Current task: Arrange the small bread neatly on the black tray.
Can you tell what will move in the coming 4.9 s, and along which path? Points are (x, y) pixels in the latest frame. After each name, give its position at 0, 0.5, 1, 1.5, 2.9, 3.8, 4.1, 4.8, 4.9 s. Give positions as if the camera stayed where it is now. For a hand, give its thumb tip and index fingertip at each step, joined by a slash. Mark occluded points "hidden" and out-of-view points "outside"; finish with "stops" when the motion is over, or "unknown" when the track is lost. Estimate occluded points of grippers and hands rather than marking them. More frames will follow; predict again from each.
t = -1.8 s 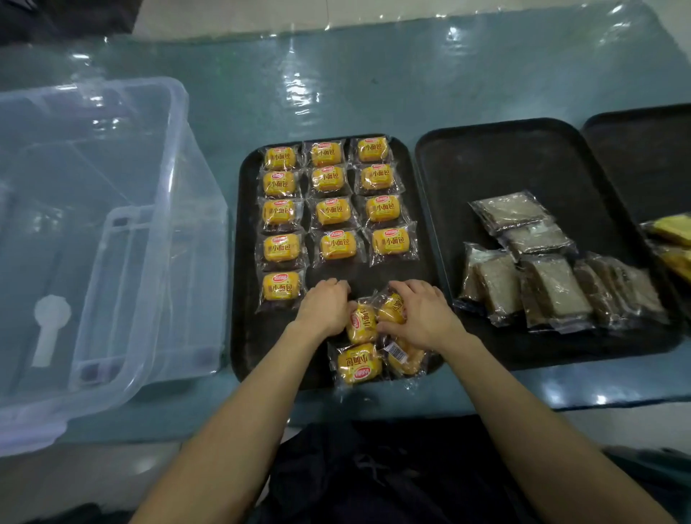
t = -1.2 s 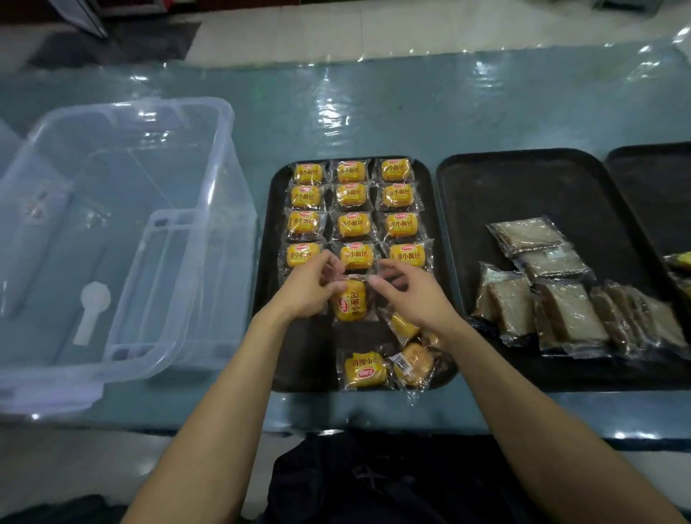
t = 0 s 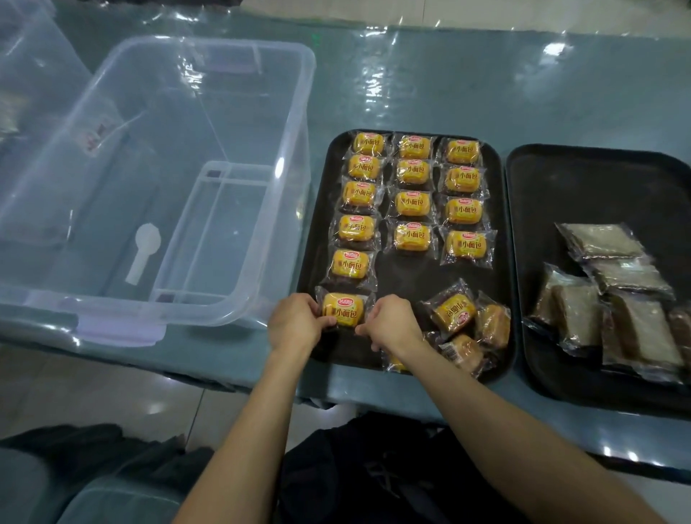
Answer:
small yellow bread packet: (395, 364) (395, 364) (395, 364) (405, 348) (420, 254) (408, 274) stops
left hand: (334, 320)/(317, 316) (329, 316)/(316, 290) (334, 331)/(343, 298) (409, 371)/(411, 322) (403, 270)/(396, 267) (389, 276)/(390, 258) (395, 287)/(412, 262) (434, 304)/(427, 307) (440, 302)/(435, 306)
right hand: (361, 327)/(371, 329) (360, 320)/(375, 325) (424, 300)/(426, 295) (446, 325)/(452, 290) (433, 274)/(436, 270) (427, 286)/(432, 292) (457, 275)/(458, 266) (470, 326)/(488, 293) (472, 325)/(489, 293)

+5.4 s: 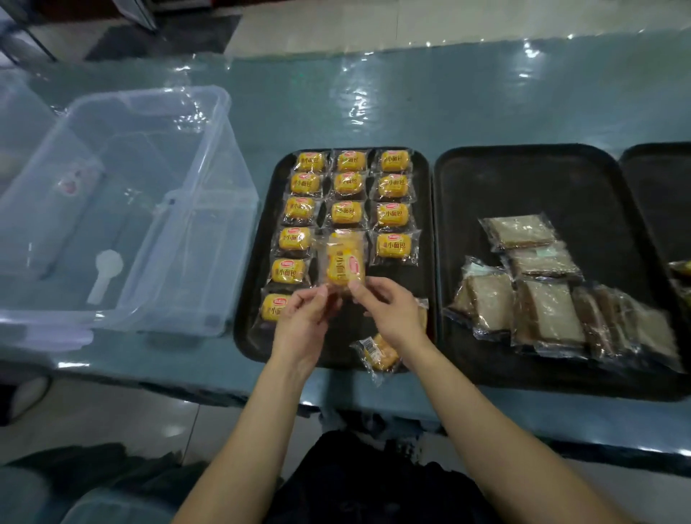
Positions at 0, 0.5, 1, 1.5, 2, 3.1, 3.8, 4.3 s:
small yellow bread packet: (345, 263) (324, 270) (328, 293) (337, 309) (336, 313) (325, 313) stops
small yellow bread packet: (420, 314) (420, 314) (420, 314) (420, 314) (420, 314) (393, 276) (397, 288) (397, 279)
left hand: (328, 293)/(327, 294) (305, 275)/(309, 274) (313, 305)/(312, 294) (317, 308)/(316, 311) (326, 334)/(338, 307) (373, 284)/(372, 275) (381, 296)/(372, 291) (384, 284)/(368, 275)
right hand: (350, 286)/(355, 283) (329, 292)/(338, 288) (344, 313)/(353, 314) (361, 321)/(366, 320) (360, 322)/(368, 322) (398, 291)/(410, 273) (414, 304)/(417, 298) (424, 298)/(426, 285)

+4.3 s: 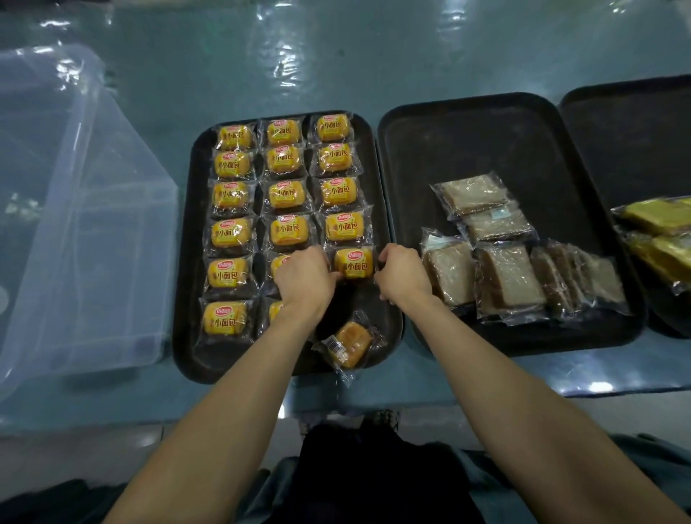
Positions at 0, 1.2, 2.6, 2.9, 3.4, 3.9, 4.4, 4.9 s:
small yellow bread packet: (349, 344) (351, 342) (356, 291) (356, 292) (369, 297) (354, 304) (358, 307) (359, 309)
left hand: (340, 271)/(321, 264) (336, 279)/(339, 248) (332, 311)/(334, 309) (341, 316)/(336, 317) (349, 318)/(342, 320) (338, 319)/(323, 320) (338, 331)/(347, 297) (339, 324)/(355, 289)
right hand: (384, 279)/(385, 264) (350, 365)/(351, 316) (361, 325)/(370, 300) (370, 320)/(376, 309) (375, 323)/(381, 314) (375, 316)/(381, 312) (372, 321)/(382, 291) (376, 320)/(388, 305)

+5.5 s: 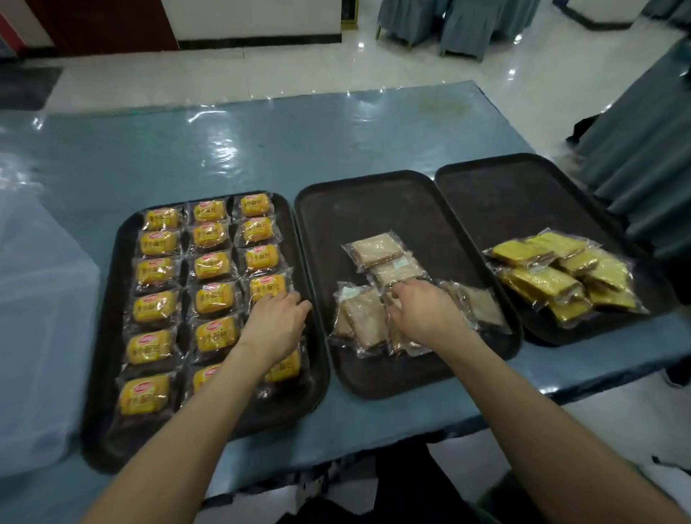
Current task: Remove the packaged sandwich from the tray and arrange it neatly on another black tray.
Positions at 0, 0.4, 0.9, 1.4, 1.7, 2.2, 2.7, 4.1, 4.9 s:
packaged brown sandwich: (376, 250) (376, 250) (366, 238) (334, 202) (333, 202) (337, 198) stops
packaged brown sandwich: (397, 271) (397, 271) (397, 271) (397, 271) (397, 271) (394, 272) (400, 235) (401, 184) (401, 187)
left hand: (305, 317)/(309, 302) (343, 262)/(335, 271) (342, 250)/(342, 246) (319, 225)/(313, 203) (333, 242)/(336, 213) (362, 254)/(350, 264) (374, 232)/(369, 231) (370, 226)/(355, 201) (358, 233)/(345, 211)
right hand: (393, 304)/(401, 303) (402, 240)/(407, 242) (391, 235)/(393, 220) (357, 219)/(351, 206) (360, 227)/(352, 202) (401, 271)/(394, 256) (407, 258)/(402, 234) (399, 213)/(397, 189) (394, 216)/(396, 196)

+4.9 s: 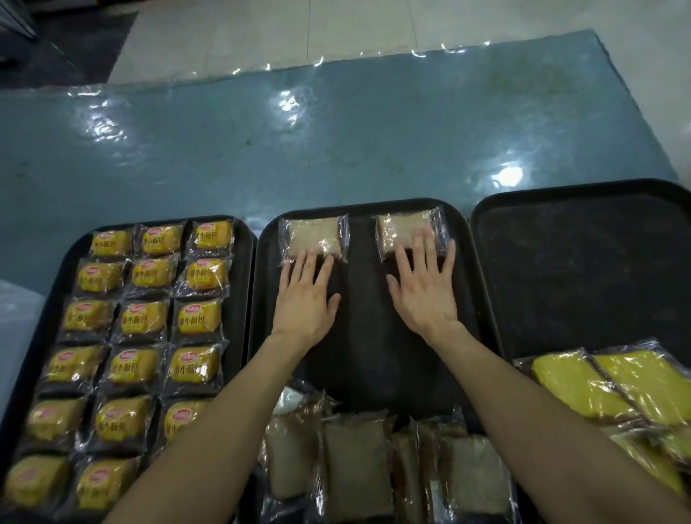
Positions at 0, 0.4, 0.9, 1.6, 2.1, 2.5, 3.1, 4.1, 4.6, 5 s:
packaged brown sandwich: hidden (296, 405) (282, 330) (339, 341) (310, 292) stops
packaged brown sandwich: (292, 451) (292, 451) (292, 451) (292, 451) (292, 451) (292, 451) (282, 456) (281, 366) (412, 344) (419, 288)
left hand: (338, 290)/(327, 255) (295, 380)/(294, 378) (258, 326)/(255, 324) (304, 333)/(303, 317) (281, 303)/(272, 300) (290, 309)/(278, 298) (284, 405)/(279, 387) (252, 358)/(253, 349) (383, 357)/(374, 324) (396, 306)/(379, 271)
right hand: (393, 272)/(404, 240) (368, 335)/(370, 294) (367, 302)/(362, 324) (371, 335)/(356, 312) (339, 311)/(348, 291) (341, 304)/(352, 296) (364, 353)/(365, 319) (351, 371)/(339, 367) (445, 367)/(451, 358) (450, 303)/(450, 300)

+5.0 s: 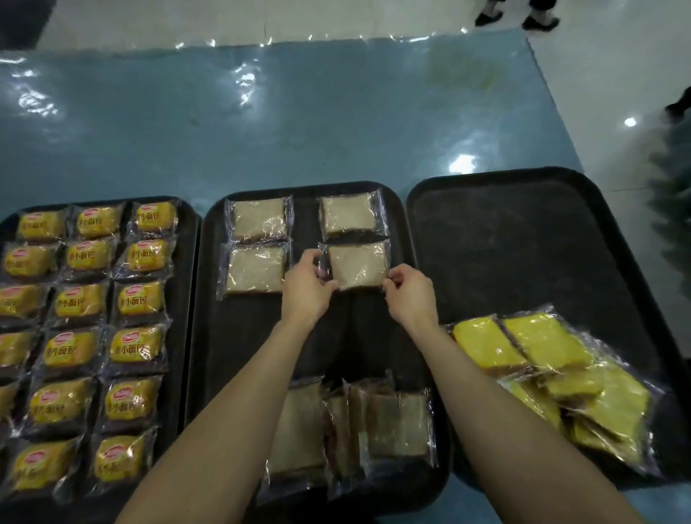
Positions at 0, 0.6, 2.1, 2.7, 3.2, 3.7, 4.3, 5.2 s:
packaged brown sandwich: (297, 429) (297, 429) (257, 332) (256, 320) stops
packaged brown sandwich: hidden hidden (293, 442) (293, 442) (293, 442) (293, 442) (293, 442) (267, 420)
left hand: (338, 283)/(322, 251) (326, 276)/(316, 248) (239, 342)/(228, 332) (238, 333)/(224, 313) (234, 277)/(231, 256) (240, 250)/(232, 231) (244, 309)/(243, 312) (244, 393)/(241, 379)
right hand: (388, 280)/(388, 277) (383, 280)/(398, 272) (286, 348)/(299, 330) (289, 329)/(298, 314) (294, 269)/(294, 261) (291, 248)/(291, 233) (302, 322)/(302, 318) (340, 392)/(337, 387)

